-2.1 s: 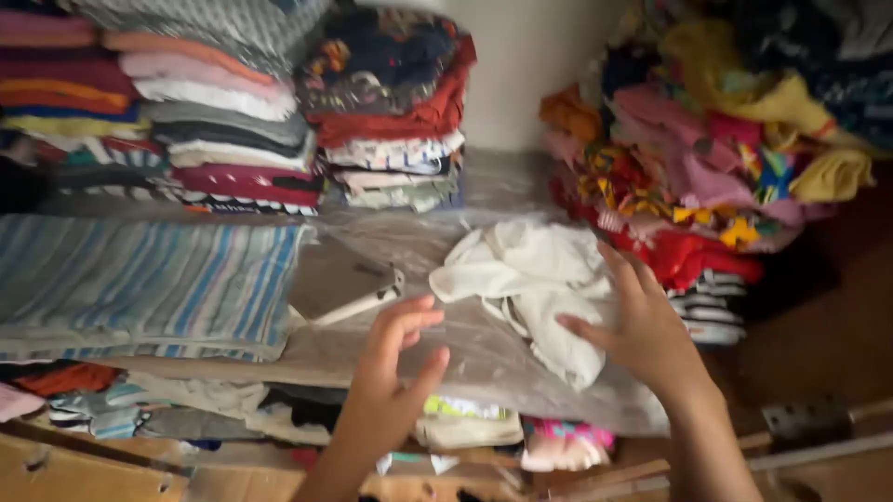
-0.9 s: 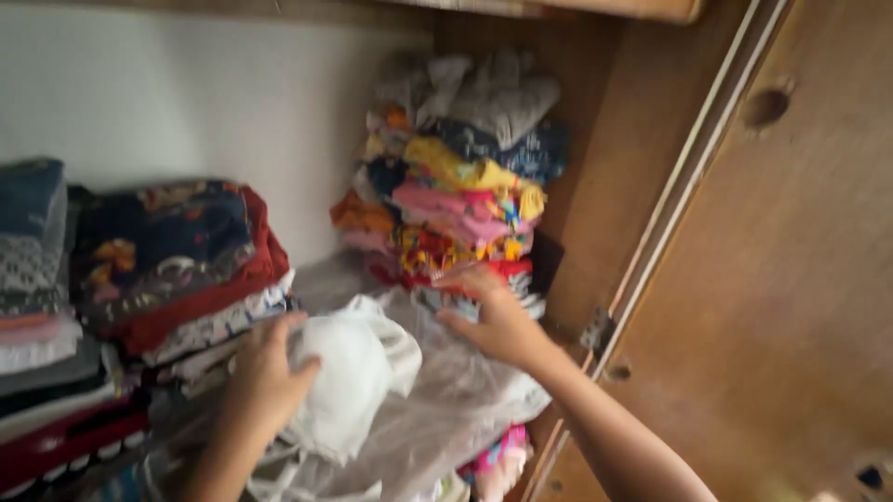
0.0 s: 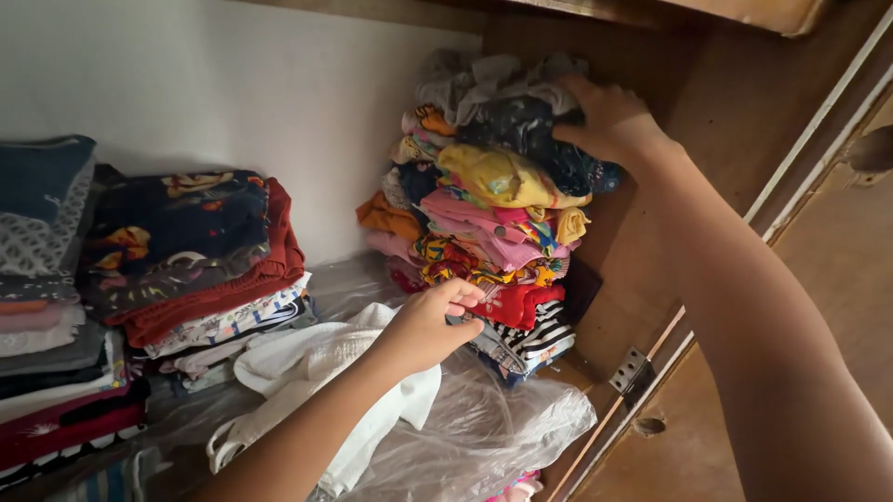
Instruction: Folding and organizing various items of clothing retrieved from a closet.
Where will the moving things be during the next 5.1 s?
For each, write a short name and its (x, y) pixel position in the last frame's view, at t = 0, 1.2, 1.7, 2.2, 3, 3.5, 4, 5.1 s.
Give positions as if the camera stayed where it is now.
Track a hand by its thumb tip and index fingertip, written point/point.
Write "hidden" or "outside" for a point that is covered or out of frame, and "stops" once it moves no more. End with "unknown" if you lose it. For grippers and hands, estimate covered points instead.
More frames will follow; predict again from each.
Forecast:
bundle of gray and navy patterned clothes: (537, 125) (435, 151) (330, 335) (354, 350) (343, 338) (349, 347) (358, 348) (381, 424)
light gray shorts: (453, 86) (453, 86) (453, 86) (453, 86) (478, 95) (453, 51) (305, 113) (319, 270)
bundle of orange and yellow printed clothes: (423, 135) (423, 135) (423, 135) (423, 135) (423, 138) (406, 95) (294, 230) (306, 346)
left hand: (481, 328)/(477, 299) (345, 255)/(402, 244) (311, 311)/(350, 308) (340, 334)/(361, 345) (344, 330)/(367, 338) (343, 331)/(369, 341) (333, 324)/(364, 334) (264, 324)/(324, 318)
right hand: (557, 139)/(557, 84) (512, 186)/(508, 138) (388, 390)/(365, 341) (404, 160)/(403, 94) (449, 142)/(439, 87) (455, 75)/(438, 46) (368, 200)/(332, 169) (382, 359)/(344, 230)

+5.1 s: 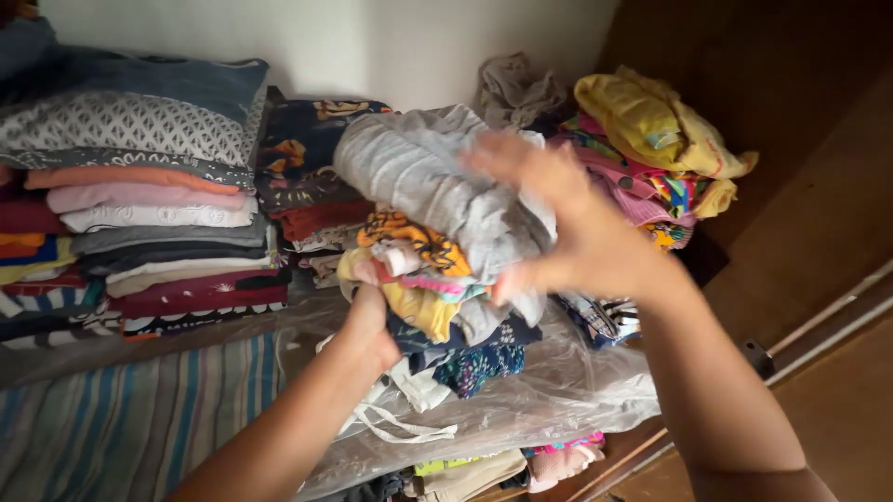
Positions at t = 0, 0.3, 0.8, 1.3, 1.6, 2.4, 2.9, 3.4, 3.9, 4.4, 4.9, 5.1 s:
white garment with straps: (409, 390) (409, 390) (409, 390) (409, 390) (409, 390) (424, 323) (593, 223) (837, 404) outside hidden hidden hidden
bundle of gray and navy patterned clothes: (472, 349) (454, 360) (441, 357) (457, 354) (452, 366) (291, 405) (355, 442) outside outside outside hidden hidden
light gray shorts: (446, 195) (435, 205) (423, 211) (434, 215) (442, 258) (208, 271) (336, 312) (630, 486) outside outside outside outside
bundle of orange and yellow printed clothes: (409, 272) (380, 288) (374, 287) (386, 290) (374, 305) (154, 349) (261, 377) outside outside outside outside outside
cream floral garment: (516, 91) (516, 91) (502, 88) (440, 53) (364, 181) (156, 163) (329, 203) (712, 401) outside outside outside outside
left hand: (379, 245)/(428, 250) (342, 266)/(386, 267) (356, 263)/(388, 269) (346, 268)/(395, 268) (351, 267)/(400, 266) (135, 307)/(206, 293) (217, 326)/(299, 312) (544, 437)/(571, 426) outside outside outside outside
right hand: (490, 286)/(475, 160) (513, 89)/(524, 43) (510, 148)/(516, 93) (486, 111)/(486, 52) (457, 218)/(421, 134) (437, 330)/(440, 285) (660, 219)/(727, 127) unknown

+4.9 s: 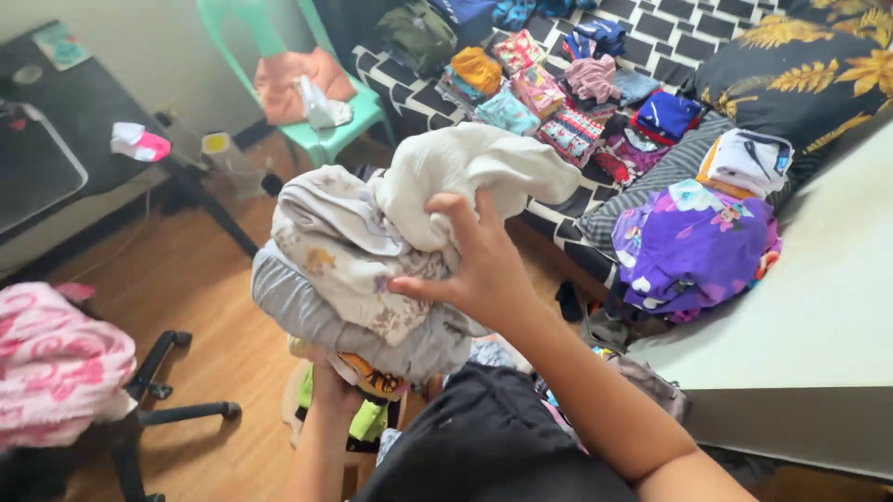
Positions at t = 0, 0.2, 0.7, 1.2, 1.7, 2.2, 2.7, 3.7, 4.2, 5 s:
white garment with straps: (467, 172) (447, 139) outside outside (364, 123) (375, 160) stops
light gray shorts: (356, 332) (360, 270) (366, 33) (381, 83) (343, 194) (358, 197) (341, 187) (457, 153) (510, 133) (495, 189)
bundle of orange and yellow printed clothes: (363, 374) (372, 309) (389, 65) (400, 112) (374, 214) (351, 222) (340, 218) (356, 226) stops
cream floral garment: (349, 251) (351, 207) outside (366, 57) (357, 178) (363, 178) (361, 180) (375, 188) stops
left hand: (310, 326)/(352, 303) (321, 258)/(358, 250) (330, 78)/(345, 73) (359, 122)/(367, 120) (348, 224)/(351, 220) (343, 217)/(327, 230) (363, 188)/(351, 192) (465, 174)/(435, 169) (507, 145)/(483, 153) (472, 210)/(463, 205)
right hand: (391, 282)/(430, 199) (400, 202)/(427, 132) outside (403, 11)/outside (368, 148)/(357, 118) (382, 199)/(378, 184) (369, 180)/(370, 182) (458, 114)/(443, 136) (486, 103)/(483, 112) (469, 154)/(458, 155)

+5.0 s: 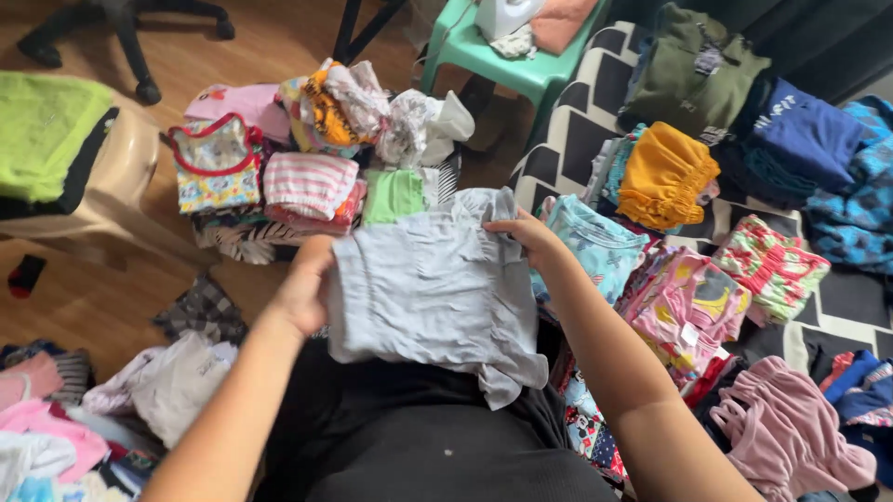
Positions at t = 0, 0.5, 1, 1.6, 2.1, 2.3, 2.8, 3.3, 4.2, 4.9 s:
light gray shorts: (433, 293) (423, 296) (417, 319) (404, 302) (399, 309) (398, 306) (452, 285) (436, 302) (435, 306) (450, 282)
left hand: (352, 250)/(372, 239) (365, 288)/(323, 245) (334, 317)/(315, 271) (319, 322)/(301, 271) (319, 324)/(299, 275) (326, 319)/(305, 271) (485, 272)/(442, 233) (433, 230)/(413, 219) (460, 258)/(457, 235) (421, 287)/(457, 260)
right hand: (486, 226)/(484, 214) (486, 377)/(490, 329) (524, 394)/(507, 373) (486, 294)/(495, 268) (438, 316)/(431, 283) (422, 316)/(418, 285) (499, 261)/(472, 253) (473, 338)/(463, 271) (482, 297)/(483, 277) (501, 342)/(485, 286)

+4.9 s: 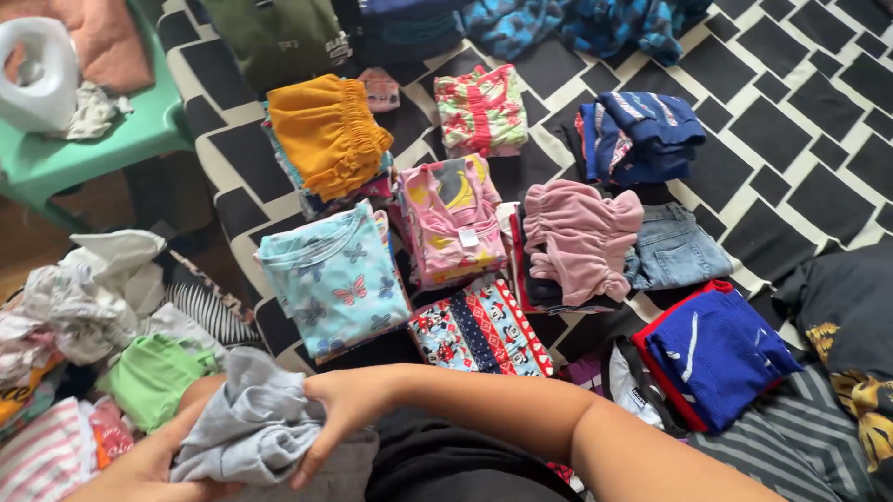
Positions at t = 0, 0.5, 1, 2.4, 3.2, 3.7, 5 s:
light gray shorts: (258, 425) (523, 193) (653, 96) (623, 120) stops
white shorts with pink print: (17, 342) (17, 342) (17, 342) (17, 342) (17, 342) (17, 342) outside
left hand: (225, 479)/(242, 402) (476, 198)/(490, 76) (399, 219)/(359, 155) (382, 261)/(351, 210) (240, 307)/(199, 283) (139, 422)/(124, 419) (164, 411)/(155, 405)
right hand: (310, 480)/(267, 423) (563, 190)/(562, 167) (676, 100)/(661, 95) (632, 78)/(673, 38) unknown

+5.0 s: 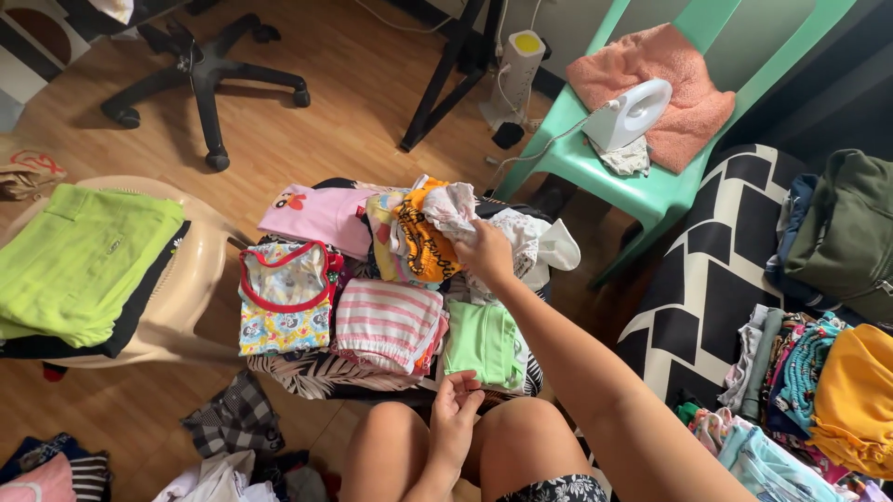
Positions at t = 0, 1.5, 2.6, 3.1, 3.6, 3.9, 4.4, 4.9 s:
white shorts with pink print: (452, 212) outside outside outside outside outside outside outside
left hand: (480, 392)/(474, 375) outside outside outside outside outside outside outside
right hand: (460, 245)/(471, 221) outside outside outside outside outside outside outside

